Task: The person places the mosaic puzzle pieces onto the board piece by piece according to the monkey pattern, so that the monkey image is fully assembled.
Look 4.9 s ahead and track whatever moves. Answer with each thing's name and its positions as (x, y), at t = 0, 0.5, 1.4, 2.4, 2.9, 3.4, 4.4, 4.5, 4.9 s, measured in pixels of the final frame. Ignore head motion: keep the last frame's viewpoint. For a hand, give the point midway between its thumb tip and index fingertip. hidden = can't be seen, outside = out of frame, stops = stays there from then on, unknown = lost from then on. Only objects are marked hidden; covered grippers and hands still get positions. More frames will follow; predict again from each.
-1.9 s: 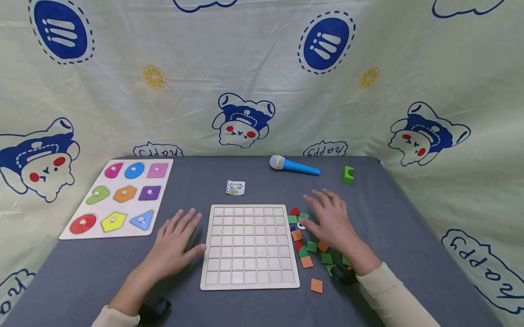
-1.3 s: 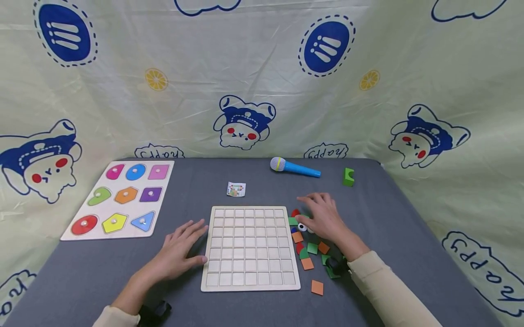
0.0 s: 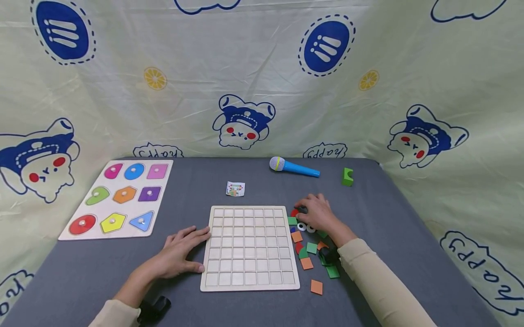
red quarter-circle tile: (294, 213) (295, 213) (295, 211) (235, 221) (230, 221) stops
right hand: (305, 210) (306, 212) (305, 210) (248, 219) (243, 219) (242, 221) (284, 213) (295, 215) (318, 231)

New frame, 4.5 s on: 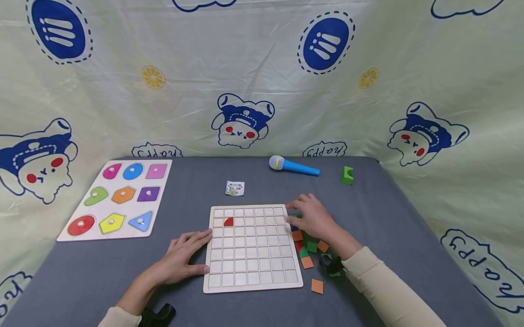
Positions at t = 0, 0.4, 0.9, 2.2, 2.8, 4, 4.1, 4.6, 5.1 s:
green square tile: (312, 246) (312, 246) (312, 246) (293, 231) (251, 222) (239, 221) stops
right hand: (295, 214) (318, 230) (322, 247) (304, 233) (263, 222) (249, 221) (249, 221) (265, 217) (301, 219)

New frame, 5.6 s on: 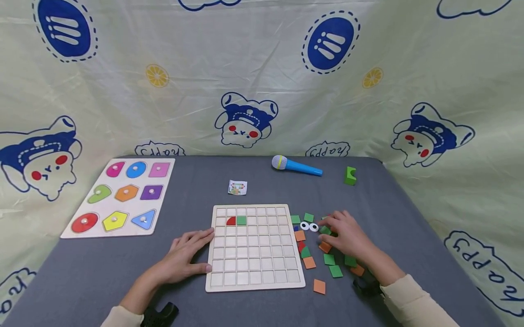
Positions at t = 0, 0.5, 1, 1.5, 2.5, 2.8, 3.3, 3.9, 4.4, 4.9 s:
green square tile: (336, 271) (336, 271) (336, 271) (335, 273) (274, 233) (260, 224) (254, 220) stops
right hand: (327, 231) (340, 262) (346, 272) (346, 273) (286, 233) (272, 223) (266, 218) (264, 219) (264, 220) (286, 216)

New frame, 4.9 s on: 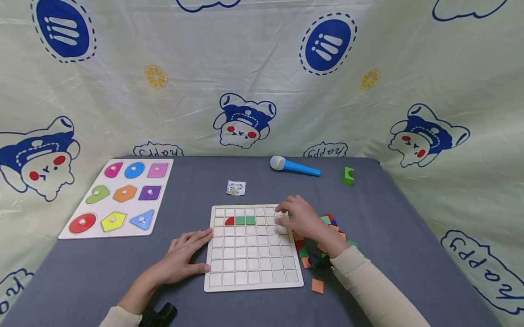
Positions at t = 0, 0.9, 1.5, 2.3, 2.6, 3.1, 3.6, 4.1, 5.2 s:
green square tile: (327, 259) (327, 259) (327, 259) (308, 248) (283, 233) (263, 221) stops
right hand: (284, 216) (336, 257) (337, 259) (319, 249) (294, 232) (275, 220) (272, 219) (272, 219) (350, 235)

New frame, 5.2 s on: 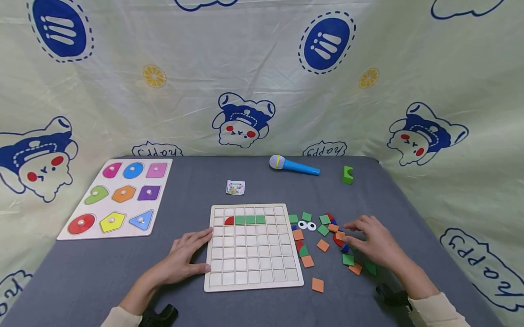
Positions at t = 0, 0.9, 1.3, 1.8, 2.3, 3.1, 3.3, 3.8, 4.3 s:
red quarter-circle tile: (330, 216) (330, 216) (323, 214) (316, 213) (315, 211) (275, 215) (271, 216) stops
right hand: (350, 233) (344, 219) (334, 217) (323, 213) (320, 212) (281, 216) (278, 216) stops

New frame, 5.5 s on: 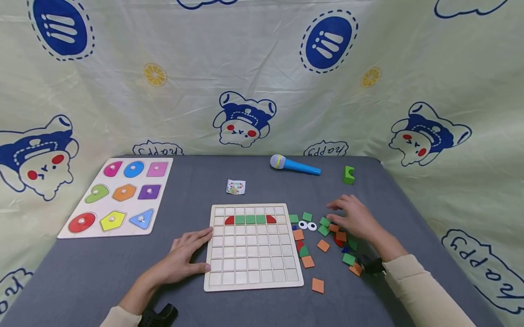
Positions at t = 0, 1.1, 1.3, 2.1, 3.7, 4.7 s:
small dark blue tile: hidden (335, 222) (335, 222) (312, 221) (222, 229) (221, 229)
right hand: (335, 212) (344, 222) (343, 223) (321, 222) (233, 228) (232, 229)

